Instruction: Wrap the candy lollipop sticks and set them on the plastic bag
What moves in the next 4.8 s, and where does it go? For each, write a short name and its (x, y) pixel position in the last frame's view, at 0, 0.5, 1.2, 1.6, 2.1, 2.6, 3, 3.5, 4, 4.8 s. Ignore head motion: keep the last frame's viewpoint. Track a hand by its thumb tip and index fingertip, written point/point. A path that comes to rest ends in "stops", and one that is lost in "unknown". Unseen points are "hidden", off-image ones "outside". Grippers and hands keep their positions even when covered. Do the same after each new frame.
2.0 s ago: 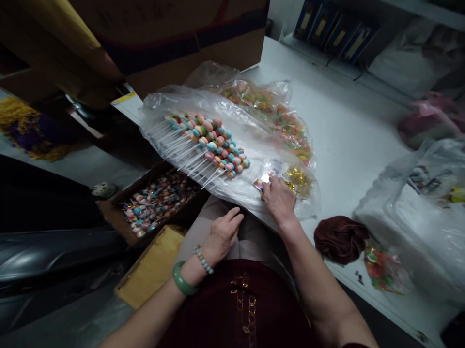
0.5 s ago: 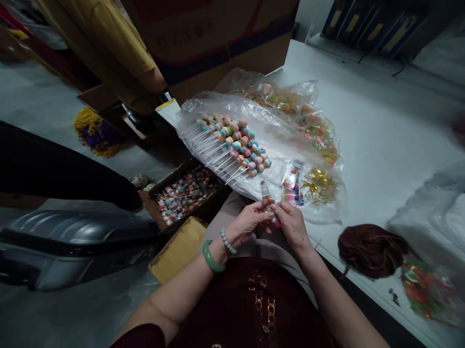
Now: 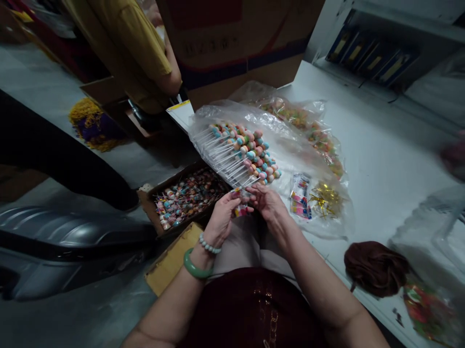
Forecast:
clear printed candy wrapper: (243, 203) (248, 207) (271, 201) (258, 201) (273, 213) (272, 210) (262, 197) (258, 197) (260, 206) (269, 205)
striped marshmallow lollipop stick: (267, 179) (282, 189) (277, 223) (301, 214) (300, 208) (298, 206) (286, 223) (284, 222) (280, 229) (276, 230)
left hand: (245, 198)/(245, 194) (251, 198)/(250, 198) (283, 207)/(277, 206) (262, 196)/(261, 200) (285, 216)/(275, 216) (274, 206)/(274, 209) (259, 197)/(264, 198) (262, 200)/(266, 202) (272, 210)/(270, 212) (280, 213)/(277, 219)
right hand: (254, 184)/(255, 186) (277, 204)/(273, 208) (283, 237)/(277, 240) (300, 231)/(294, 232) (283, 225)/(281, 220) (300, 223)/(294, 226) (296, 240)/(287, 236) (299, 241)/(293, 230) (285, 246)/(276, 249) (278, 243)/(269, 244)

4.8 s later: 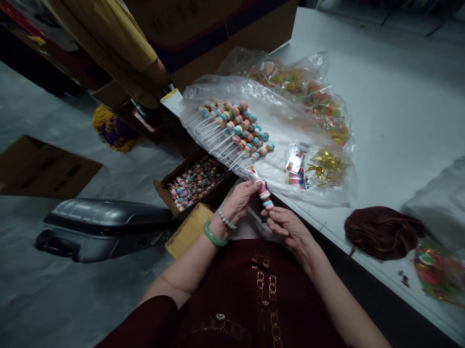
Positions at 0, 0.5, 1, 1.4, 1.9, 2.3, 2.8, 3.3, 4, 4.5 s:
clear printed candy wrapper: (254, 176) (252, 178) (263, 179) (274, 167) (288, 156) (287, 153) (277, 156) (270, 156) (274, 157) (267, 146)
striped marshmallow lollipop stick: (267, 200) (271, 198) (274, 191) (286, 178) (295, 164) (293, 159) (283, 160) (276, 159) (277, 161) (274, 156)
left hand: (264, 182)/(264, 189) (265, 182)/(264, 187) (280, 189)/(278, 193) (285, 166)/(285, 163) (300, 150)/(298, 152) (305, 150)/(302, 155) (285, 152)/(291, 159) (290, 152)/(290, 162) (287, 153)/(290, 161) (273, 141)/(271, 152)
right hand: (267, 211)/(261, 214) (275, 205)/(275, 195) (279, 193)/(278, 198) (292, 181)/(291, 187) (299, 173)/(292, 173) (300, 159)/(299, 165) (292, 167)/(289, 170) (288, 165)/(282, 170) (288, 165)/(282, 168) unknown

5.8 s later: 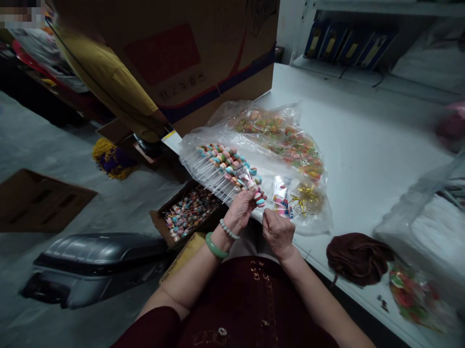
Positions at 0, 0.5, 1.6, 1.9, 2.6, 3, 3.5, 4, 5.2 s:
clear printed candy wrapper: (254, 189) (255, 189) (256, 193) (256, 191) (252, 198) (251, 198) (253, 196) (252, 195) (242, 196)
striped marshmallow lollipop stick: (258, 196) (260, 195) (260, 200) (261, 195) (256, 202) (255, 201) (256, 200) (255, 198) (247, 201)
left hand: (259, 186)/(259, 191) (259, 194)/(252, 191) (264, 204)/(260, 210) (253, 198)/(251, 202) (258, 193)/(256, 199) (254, 189)/(253, 192) (258, 192)/(259, 201) (259, 193)/(258, 202) (244, 182)/(242, 191)
right hand: (267, 213)/(264, 219) (270, 210)/(266, 214) (267, 211)/(263, 214) (268, 206)/(265, 207) (262, 207)/(262, 212) (258, 213)/(257, 214) (261, 206)/(263, 216) (263, 207)/(264, 216) (258, 213)/(258, 219)

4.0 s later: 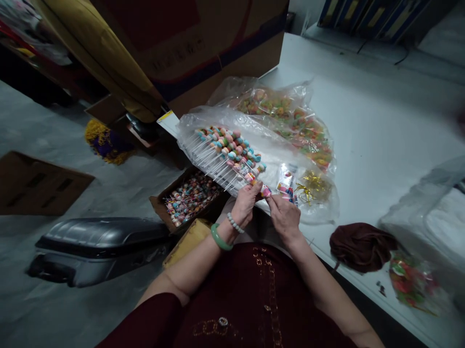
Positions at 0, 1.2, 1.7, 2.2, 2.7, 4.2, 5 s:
clear printed candy wrapper: (256, 184) (246, 184) (251, 185) (258, 184) (253, 184) (244, 179) (246, 183)
striped marshmallow lollipop stick: (259, 187) (251, 189) (254, 189) (260, 188) (256, 186) (245, 181) (246, 183)
left hand: (265, 182)/(263, 190) (249, 169)/(246, 179) (258, 175)/(250, 177) (267, 181)/(261, 183) (254, 172)/(259, 179) (251, 183)/(253, 191) (259, 192)/(257, 198)
right hand: (268, 196)/(268, 205) (262, 202)/(261, 208) (262, 198)/(262, 203) (267, 195)/(267, 203) (262, 203)/(262, 208) (259, 201)/(255, 202) (264, 201)/(259, 203)

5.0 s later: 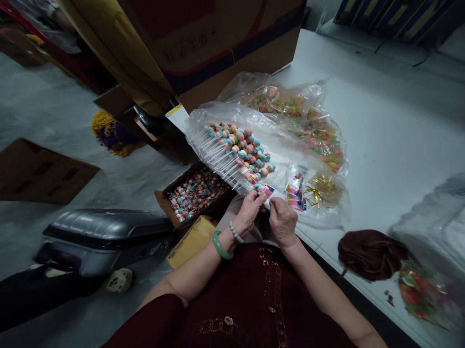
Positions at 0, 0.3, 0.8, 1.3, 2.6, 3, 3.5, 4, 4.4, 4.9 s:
clear printed candy wrapper: (256, 183) (254, 180) (253, 182) (252, 181) (253, 188) (253, 191) (280, 196) (276, 190) (281, 194) (293, 191)
striped marshmallow lollipop stick: (256, 183) (254, 181) (253, 182) (252, 182) (254, 191) (254, 195) (278, 198) (274, 192) (280, 196) (292, 193)
gold twist tie: hidden hidden hidden hidden hidden hidden hidden (321, 199) (315, 193) (284, 200)
left hand: (270, 193)/(267, 199) (265, 184)/(261, 193) (272, 196)/(269, 196) (269, 186)/(264, 193) (279, 198)/(275, 203) (268, 210)/(265, 219) (273, 206)/(268, 214) (273, 196)/(268, 206) (281, 199)/(273, 208) (291, 200)/(281, 210)
right hand: (274, 202)/(268, 204) (265, 205)/(261, 208) (269, 202)/(264, 203) (263, 206)/(258, 207) (266, 208)/(269, 211) (265, 209)/(268, 202) (301, 197)/(295, 199) (323, 204)/(318, 202) (322, 199)/(317, 197) (290, 201)/(287, 204)

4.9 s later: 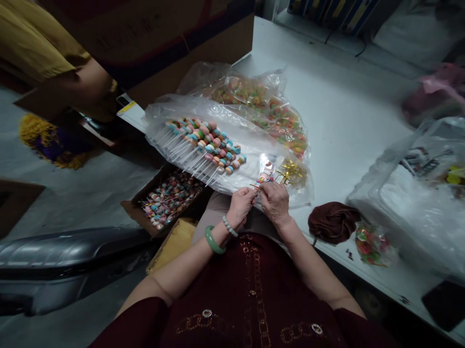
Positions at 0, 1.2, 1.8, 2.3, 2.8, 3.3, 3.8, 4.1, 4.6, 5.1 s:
clear printed candy wrapper: (264, 178) (261, 183) (274, 208) (249, 210) (231, 212) (198, 219) hidden hidden hidden hidden
striped marshmallow lollipop stick: (262, 180) (260, 184) (272, 208) (249, 210) (231, 212) (198, 219) hidden hidden hidden hidden
striped marshmallow lollipop stick: (232, 166) (232, 166) (232, 166) (232, 166) (232, 166) (232, 166) (232, 166) (233, 165) (251, 175) (253, 181)
left hand: (262, 187)/(255, 197) (255, 186)/(248, 198) (260, 212)/(263, 209) unknown
right hand: (262, 188)/(260, 192) (252, 193)/(256, 198) unknown

